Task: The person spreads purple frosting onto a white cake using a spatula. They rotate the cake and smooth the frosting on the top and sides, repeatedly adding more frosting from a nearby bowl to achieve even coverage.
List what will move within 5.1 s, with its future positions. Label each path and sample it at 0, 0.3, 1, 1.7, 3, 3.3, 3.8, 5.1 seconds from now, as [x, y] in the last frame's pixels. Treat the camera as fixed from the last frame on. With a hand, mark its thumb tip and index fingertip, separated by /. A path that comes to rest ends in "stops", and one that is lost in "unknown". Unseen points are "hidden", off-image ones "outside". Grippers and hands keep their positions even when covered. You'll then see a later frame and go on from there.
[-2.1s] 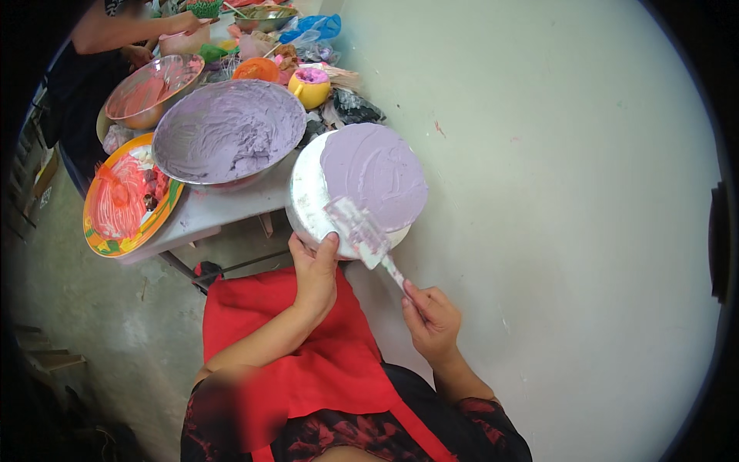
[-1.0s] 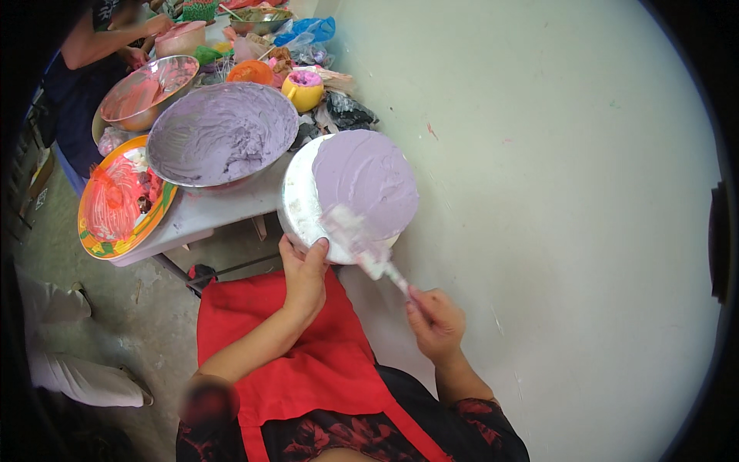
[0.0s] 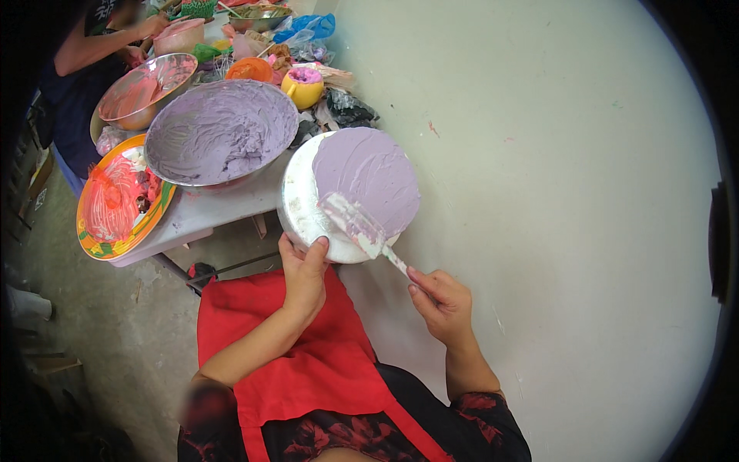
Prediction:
white spatula: [372, 239] [405, 210] [375, 212] [410, 161] [403, 185] [369, 219] [410, 174] [359, 180]
right hand: [412, 290]/[410, 269] [439, 264]/[439, 244] [415, 263]/[411, 242] [440, 221]/[441, 202] [432, 243]/[433, 224] [410, 273]/[407, 253] [438, 235]/[439, 217] [398, 241]/[397, 220]

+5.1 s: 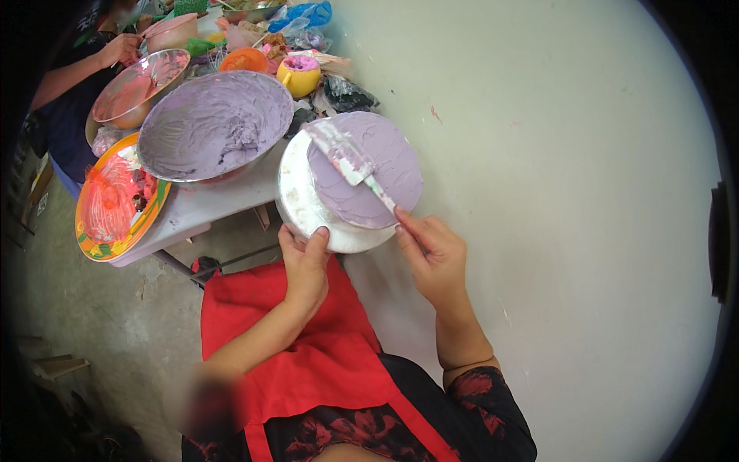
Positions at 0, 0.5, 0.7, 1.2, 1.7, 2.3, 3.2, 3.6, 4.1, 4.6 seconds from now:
purple-frosted cake on white base: [350, 182] [349, 182] [350, 181] [347, 182] [346, 182] [339, 182] [333, 182] stops
white spatula: [359, 169] [412, 182] [423, 166] [368, 212] [413, 192] [417, 195] [424, 232] [442, 182] [426, 196] [442, 208]
left hand: [322, 228]/[300, 212] [318, 228]/[301, 212] [320, 227]/[300, 213] [314, 228]/[300, 213] [315, 228]/[301, 213] [297, 223]/[291, 208] [282, 216]/[284, 204] stops
right hand: [401, 231]/[399, 209] [444, 246]/[446, 225] [448, 229]/[451, 211] [412, 265]/[408, 245] [440, 255]/[442, 236] [450, 254]/[449, 235] [462, 276]/[460, 262] [474, 238]/[474, 220] [462, 248]/[460, 232] [479, 261]/[477, 245]

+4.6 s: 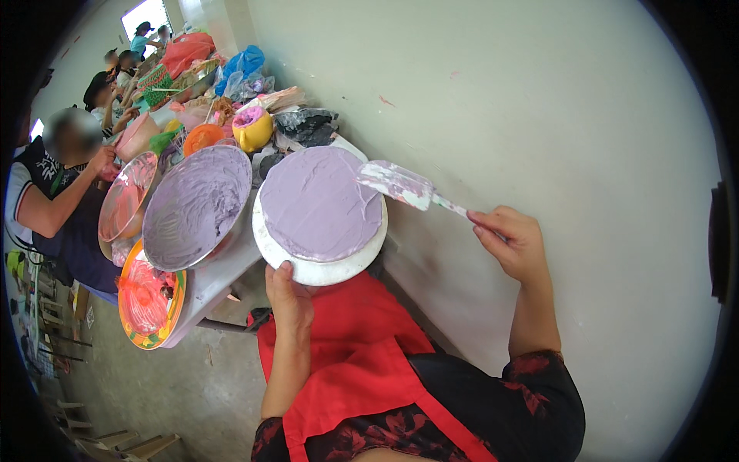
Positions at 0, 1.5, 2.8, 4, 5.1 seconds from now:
purple-frosted cake on white base: [320, 214] [320, 211] [315, 208] [327, 198] [358, 227]
white spatula: [420, 193] [398, 178] [401, 200] [377, 221] [219, 186]
left hand: [283, 263]/[284, 245] [286, 260]/[285, 245] [280, 261]/[285, 241] [307, 251]/[289, 241] [343, 272]/[312, 255]
right hand: [480, 230]/[470, 215] [455, 215]/[447, 199] [456, 235]/[447, 220] [430, 263]/[423, 247] [245, 166]/[245, 164]

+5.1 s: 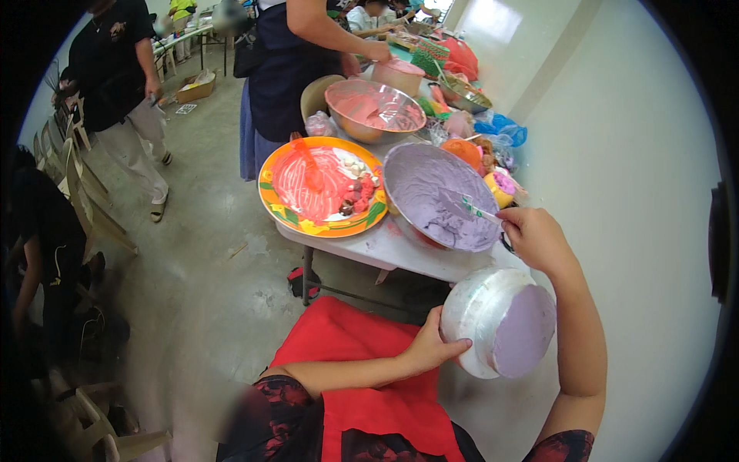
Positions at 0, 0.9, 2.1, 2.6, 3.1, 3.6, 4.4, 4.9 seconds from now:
purple-frosted cake on white base: [499, 323] [476, 308] [476, 315] [484, 298] [487, 297] [493, 298] [501, 297] [503, 293]
white spatula: [468, 207] [455, 204] [536, 200] [558, 325] [534, 332] [539, 335] [545, 325] [532, 347]
left hand: [464, 339]/[447, 306] [441, 318]/[400, 243] [431, 322]/[425, 284] [444, 308]/[432, 288] [448, 302]/[438, 292] [454, 302]/[452, 298] [466, 298]/[463, 297] [468, 298]/[468, 297]
right hand: [502, 222]/[497, 218] [498, 210]/[485, 206] [559, 248]/[552, 251] [556, 363]/[554, 360] [536, 373]/[535, 367] [555, 380]/[558, 367] [556, 373]/[559, 359] [547, 386]/[552, 370]

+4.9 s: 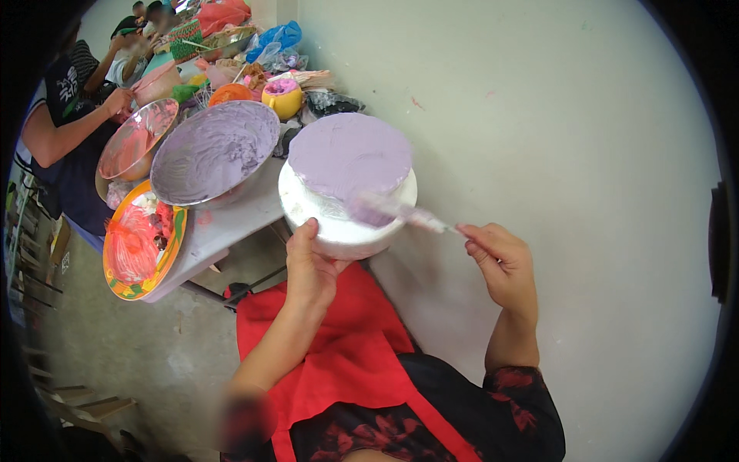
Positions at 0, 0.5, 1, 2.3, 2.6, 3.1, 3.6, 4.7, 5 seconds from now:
purple-frosted cake on white base: [349, 184] [345, 181] [345, 179] [342, 185] [342, 187] [341, 186] [337, 185] [321, 190] [323, 191]
white spatula: [413, 216] [427, 194] [384, 228] [400, 222] [408, 214] [425, 233] [411, 225] [438, 212] [393, 227]
left hand: [306, 220]/[323, 211] [308, 220]/[324, 212] [311, 220]/[328, 210] [308, 225]/[318, 215] [306, 226]/[317, 219] [310, 224]/[316, 218] [311, 226]/[307, 221] [278, 232]/[295, 220] [284, 236]/[296, 222]
right hand: [468, 243]/[459, 224] [441, 243]/[445, 223] [416, 263]/[417, 243] [445, 240]/[438, 226] [458, 231]/[451, 218] [471, 252]/[464, 240] [464, 251]/[454, 236] [492, 227]/[479, 214] [467, 239]/[451, 226]

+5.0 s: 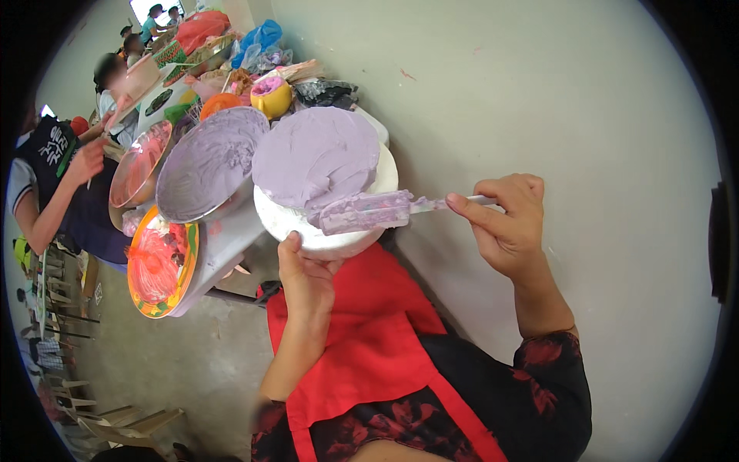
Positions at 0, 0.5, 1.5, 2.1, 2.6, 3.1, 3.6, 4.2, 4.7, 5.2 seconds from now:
purple-frosted cake on white base: [323, 181] [320, 181] [311, 192] [313, 194] [311, 202] [290, 234] [260, 286] [186, 264] [172, 198] [173, 198]
white spatula: [395, 208] [417, 206] [416, 191] [399, 200] [383, 205] [421, 171] [248, 112] [227, 156] [248, 133] hidden
left hand: [290, 234]/[304, 217] [284, 232]/[305, 217] [266, 243]/[290, 225] [273, 245]/[292, 227] [263, 256]/[285, 232] [234, 296]/[254, 263] [211, 352]/[220, 314] [166, 345]/[171, 295] [150, 280]/[168, 224] [154, 276]/[169, 226]
right hand: [477, 209]/[454, 199] [491, 208]/[470, 201] [485, 183]/[468, 180] [469, 198]/[450, 191] [449, 185]/[429, 185] [474, 158]/[465, 148] [289, 89]/[285, 89] [242, 128]/[238, 135] [262, 115]/[250, 128] [273, 131]/[266, 136]

